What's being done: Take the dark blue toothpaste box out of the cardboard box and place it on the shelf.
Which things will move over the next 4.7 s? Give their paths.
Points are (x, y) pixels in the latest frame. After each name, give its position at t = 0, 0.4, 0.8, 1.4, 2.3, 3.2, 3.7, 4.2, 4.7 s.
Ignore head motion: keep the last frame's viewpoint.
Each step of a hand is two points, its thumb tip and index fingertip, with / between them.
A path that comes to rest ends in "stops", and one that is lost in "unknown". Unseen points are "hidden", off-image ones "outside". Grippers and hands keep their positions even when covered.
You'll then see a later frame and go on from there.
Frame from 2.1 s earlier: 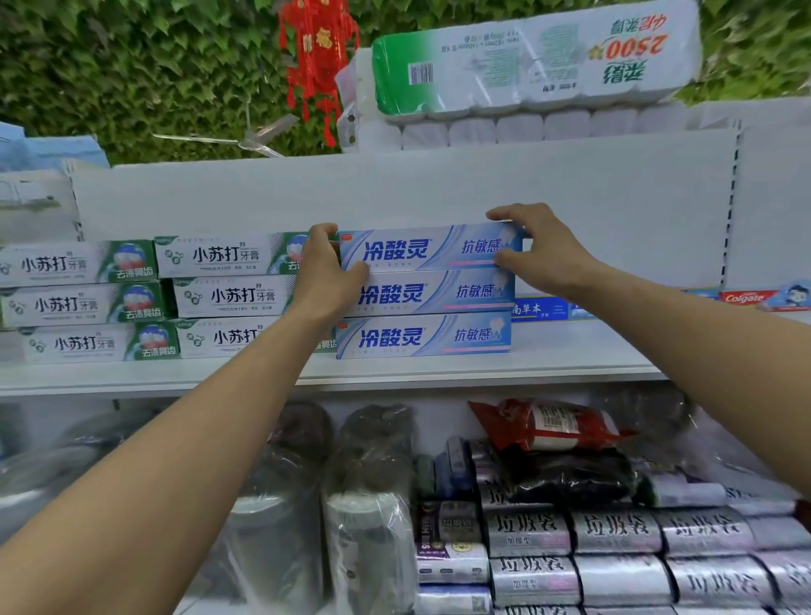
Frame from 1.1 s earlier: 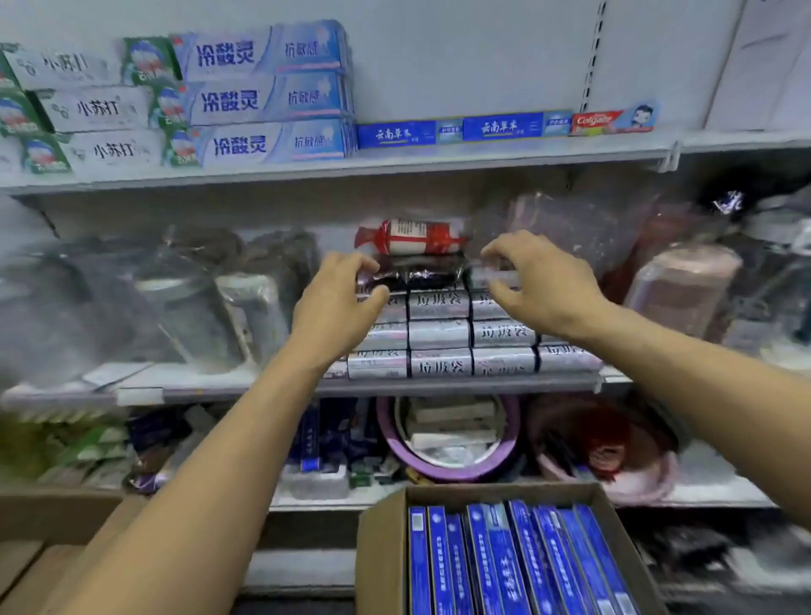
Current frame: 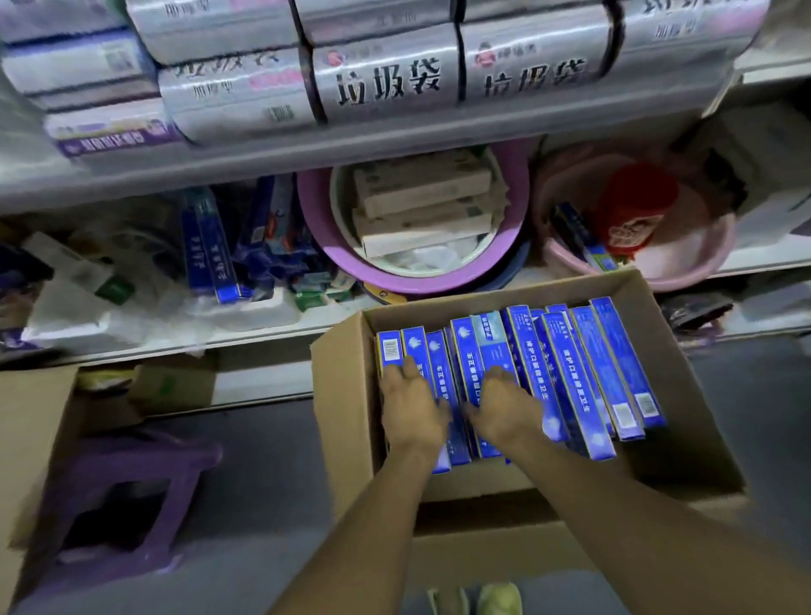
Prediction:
dark blue toothpaste box: (497, 374) (504, 376) (527, 376) hidden hidden hidden hidden hidden hidden
dark blue toothpaste box: (424, 393) (440, 392) (455, 410) hidden hidden hidden hidden hidden hidden
left hand: (441, 396)/(406, 356) (458, 399)/(407, 340) (468, 389)/(447, 379) unknown
right hand: (462, 399)/(490, 379) (482, 397)/(504, 397) (527, 401)/(543, 392) (800, 130)/outside unknown

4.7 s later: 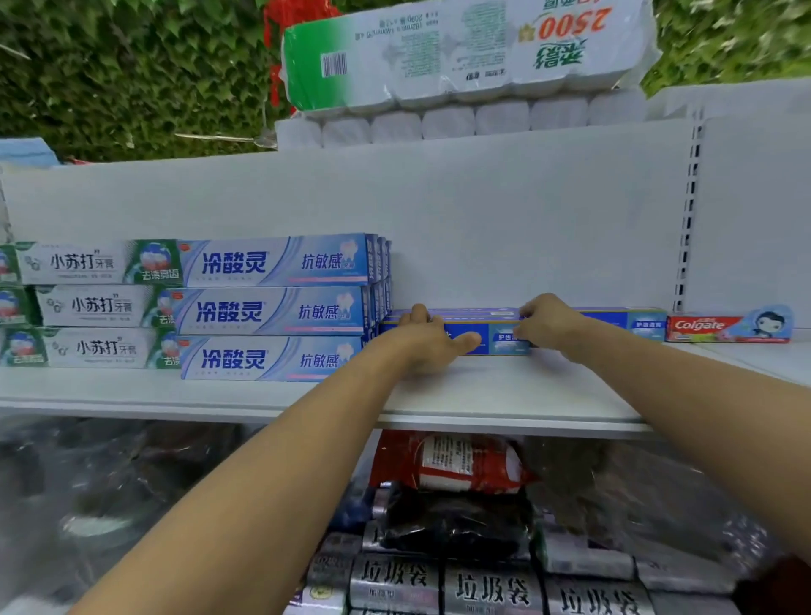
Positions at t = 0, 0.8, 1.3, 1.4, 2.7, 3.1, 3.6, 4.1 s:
left hand: (475, 336)/(437, 324) (491, 369)/(481, 365) outside outside outside outside outside outside
right hand: (522, 333)/(519, 332) (575, 377)/(570, 348) outside outside outside outside outside outside

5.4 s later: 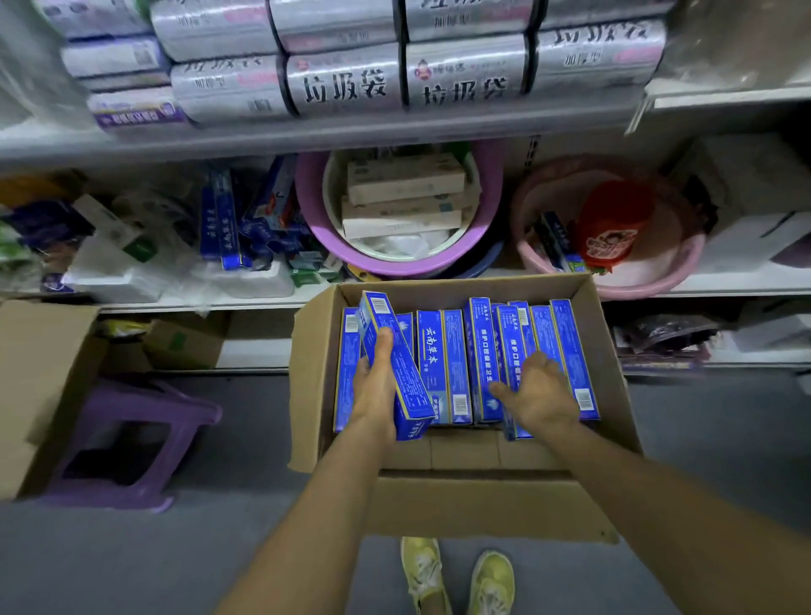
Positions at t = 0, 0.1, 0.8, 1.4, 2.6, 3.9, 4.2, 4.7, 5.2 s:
dark blue toothpaste box: (395, 365) (403, 375) (426, 333) hidden hidden hidden hidden hidden hidden
dark blue toothpaste box: (513, 368) (514, 367) (537, 284) hidden hidden hidden outside outside hidden
left hand: (390, 330)/(394, 348) (387, 342)/(399, 359) (429, 316)/(430, 280) outside unknown
right hand: (490, 384)/(527, 370) (492, 406)/(536, 388) (553, 346)/(542, 307) outside unknown

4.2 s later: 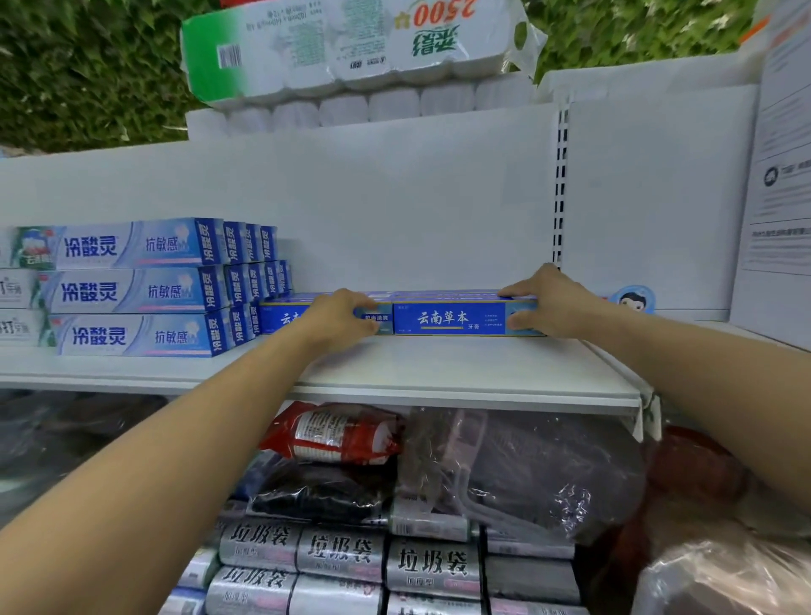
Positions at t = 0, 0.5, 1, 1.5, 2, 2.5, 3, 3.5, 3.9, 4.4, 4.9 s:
dark blue toothpaste box: outside outside outside outside outside outside outside outside outside outside (90, 430)
dark blue toothpaste box: outside outside outside outside outside outside outside outside outside outside (290, 347)
left hand: (376, 320)/(375, 301) (372, 321)/(370, 301) (325, 383)/(330, 376) outside outside outside outside outside outside outside (121, 390)/(129, 351)
right hand: (509, 315)/(502, 287) (505, 312)/(501, 278) (437, 407)/(440, 380) outside outside outside outside outside outside outside (348, 344)/(354, 325)

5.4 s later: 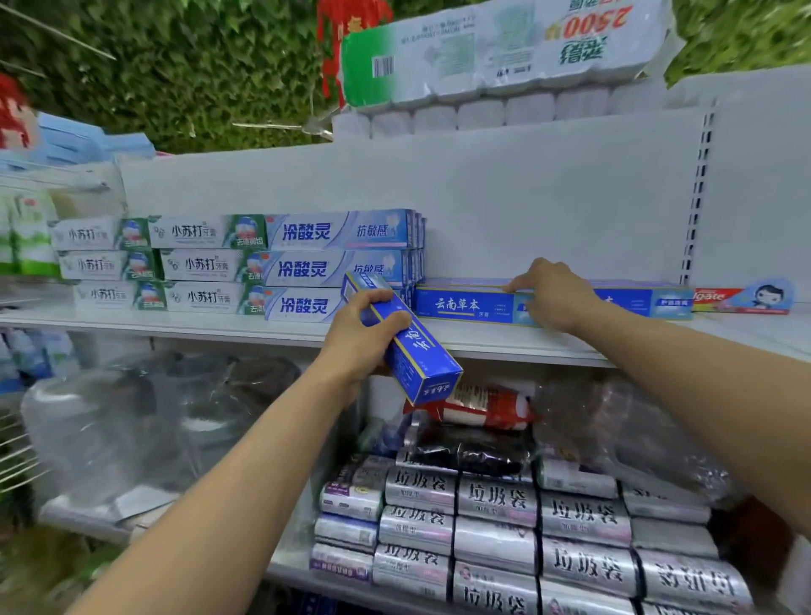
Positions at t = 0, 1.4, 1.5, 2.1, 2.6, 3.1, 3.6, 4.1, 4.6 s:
dark blue toothpaste box: (402, 336) (647, 304) (644, 303) (621, 307) (637, 308) stops
left hand: (405, 312)/(396, 292) (551, 323)/(530, 276) (555, 325)/(525, 271) (557, 319)/(513, 269) (552, 300)/(527, 276) (620, 411)/(619, 395) outside outside outside
right hand: (531, 298)/(505, 282) (703, 322)/(687, 281) (695, 323)/(680, 281) (663, 311)/(642, 276) (678, 307)/(661, 279) (738, 429)/(712, 404) outside outside outside

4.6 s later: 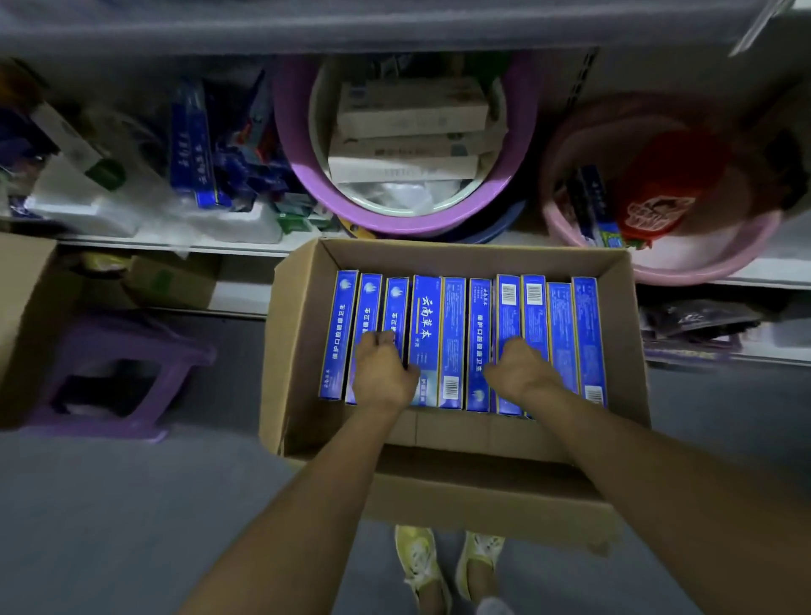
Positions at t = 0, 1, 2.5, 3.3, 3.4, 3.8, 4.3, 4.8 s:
left hand: (411, 361)/(389, 334) (401, 345)/(370, 339) unknown
right hand: (487, 367)/(501, 362) (483, 340)/(510, 350) unknown

